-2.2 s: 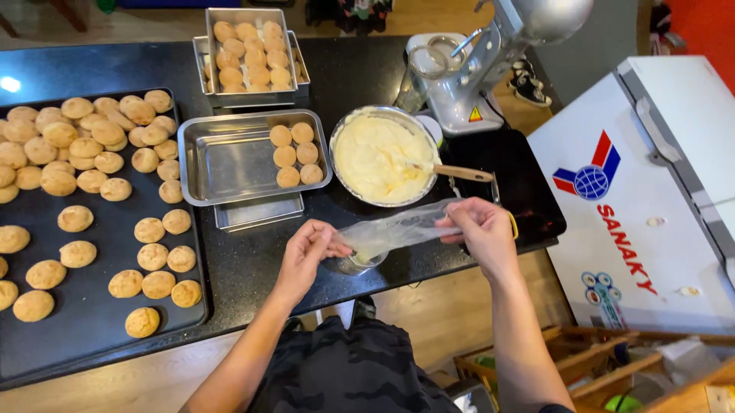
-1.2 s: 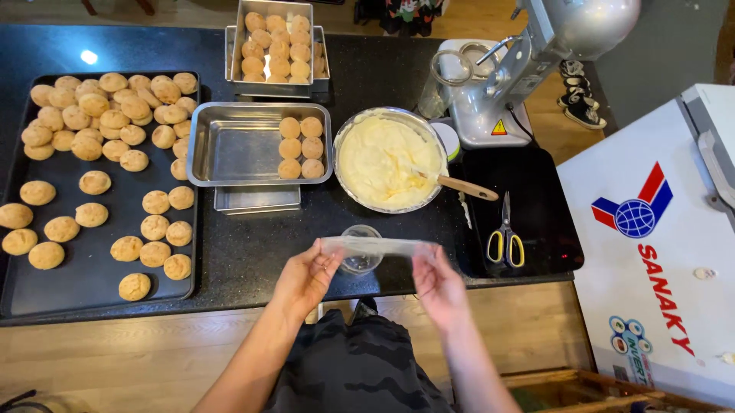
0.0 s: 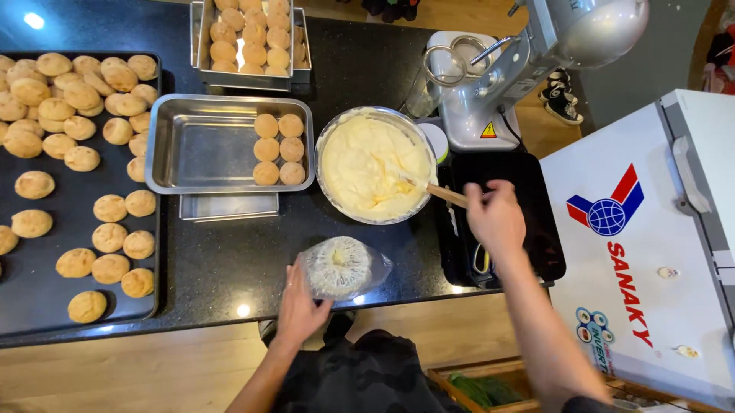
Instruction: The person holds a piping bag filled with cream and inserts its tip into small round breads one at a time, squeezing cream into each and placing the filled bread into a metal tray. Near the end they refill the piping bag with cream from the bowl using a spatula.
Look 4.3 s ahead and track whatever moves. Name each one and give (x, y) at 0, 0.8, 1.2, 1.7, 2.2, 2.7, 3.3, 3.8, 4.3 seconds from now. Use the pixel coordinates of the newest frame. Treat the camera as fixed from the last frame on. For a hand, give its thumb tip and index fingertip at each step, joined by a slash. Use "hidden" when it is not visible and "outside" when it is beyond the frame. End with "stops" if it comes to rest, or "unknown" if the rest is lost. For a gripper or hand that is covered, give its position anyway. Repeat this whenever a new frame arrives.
clear plastic piping bag: (342, 267) (360, 259) (379, 258) (379, 255) (311, 214) (332, 219) (344, 248) (321, 248) (321, 258)
clear plastic cup: (340, 270) (360, 263) (378, 263) (376, 259) (308, 221) (328, 224) (341, 254) (322, 254) (325, 267)
wooden-handled spatula: (434, 189) (429, 196) (434, 152) (424, 200) (413, 158) (425, 160) (366, 245) (432, 222) (422, 169)
left hand: (327, 288)/(309, 257) (367, 276)/(349, 237) (379, 275)/(368, 231) (385, 280)/(366, 223) (331, 248)/(291, 202) (349, 242)/(307, 191) (355, 286)/(323, 228) (336, 284)/(315, 239) (345, 283)/(324, 244)
right hand: (470, 191)/(489, 191) (439, 192)/(470, 186) (458, 155)/(475, 155) (436, 201)/(447, 211) (457, 174)/(459, 184) (489, 144)/(503, 142) (406, 252)/(407, 239) (532, 222)/(503, 198) (433, 167)/(455, 163)

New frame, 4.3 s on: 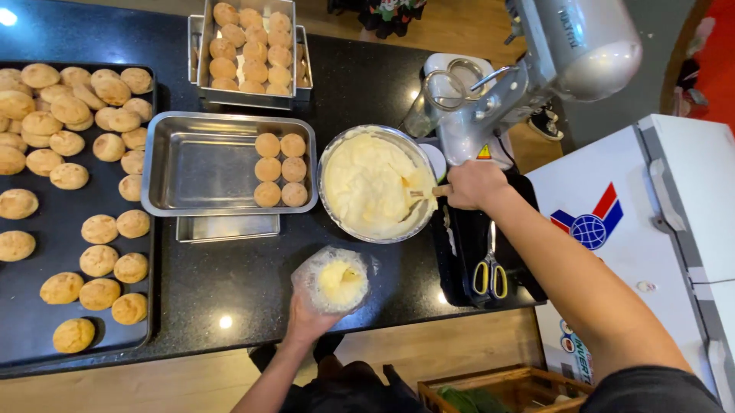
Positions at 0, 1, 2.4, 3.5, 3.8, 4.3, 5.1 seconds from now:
clear plastic piping bag: (334, 279) (314, 238) (333, 276) (322, 282) (317, 277) (323, 264) (328, 262)
clear plastic cup: (335, 287) (313, 245) (327, 281) (321, 289) (318, 284) (325, 271) (329, 268)
wooden-handled spatula: (430, 192) (427, 180) (396, 281) (411, 225) (409, 218) (414, 209) (420, 221)
left hand: (358, 303)/(337, 266) (333, 264)/(301, 222) (346, 315)/(335, 263) (341, 303)/(319, 261) (345, 298)/(320, 266) (337, 286)/(308, 248) (350, 283)/(319, 244)
right hand: (441, 190)/(461, 186) (477, 192)/(477, 199) (469, 278)/(445, 255) (429, 230)/(440, 243) (432, 226)/(438, 240) (447, 225)/(450, 239) (482, 213)/(490, 221)

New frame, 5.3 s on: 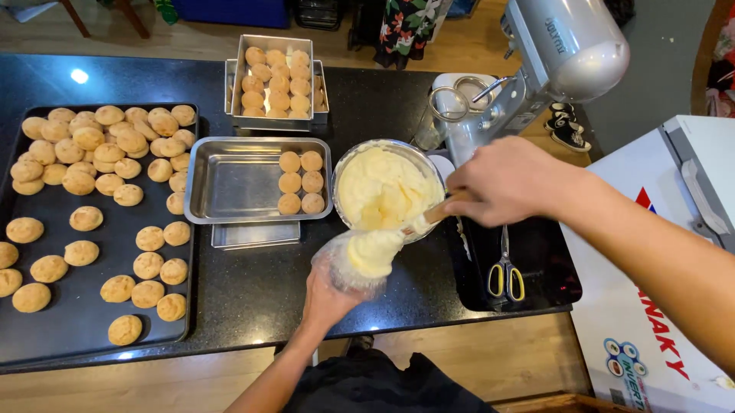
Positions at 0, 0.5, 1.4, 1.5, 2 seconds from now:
clear plastic piping bag: (356, 263) (345, 279) (334, 277) (333, 278) (327, 281)
clear plastic cup: (355, 270) (344, 288) (328, 282) (328, 282) (327, 288)
wooden-handled spatula: (410, 228) (368, 248) (383, 259) (402, 246) (414, 219)
left hand: (369, 284)/(343, 245) (362, 304)/(337, 260) (351, 307)/(333, 265) (350, 308)/(330, 262) (337, 309)/(321, 264)
right hand: (441, 215)/(460, 201) (413, 234)/(398, 225) (460, 253)/(414, 243) (470, 238)/(458, 220) (424, 219)/(450, 212)

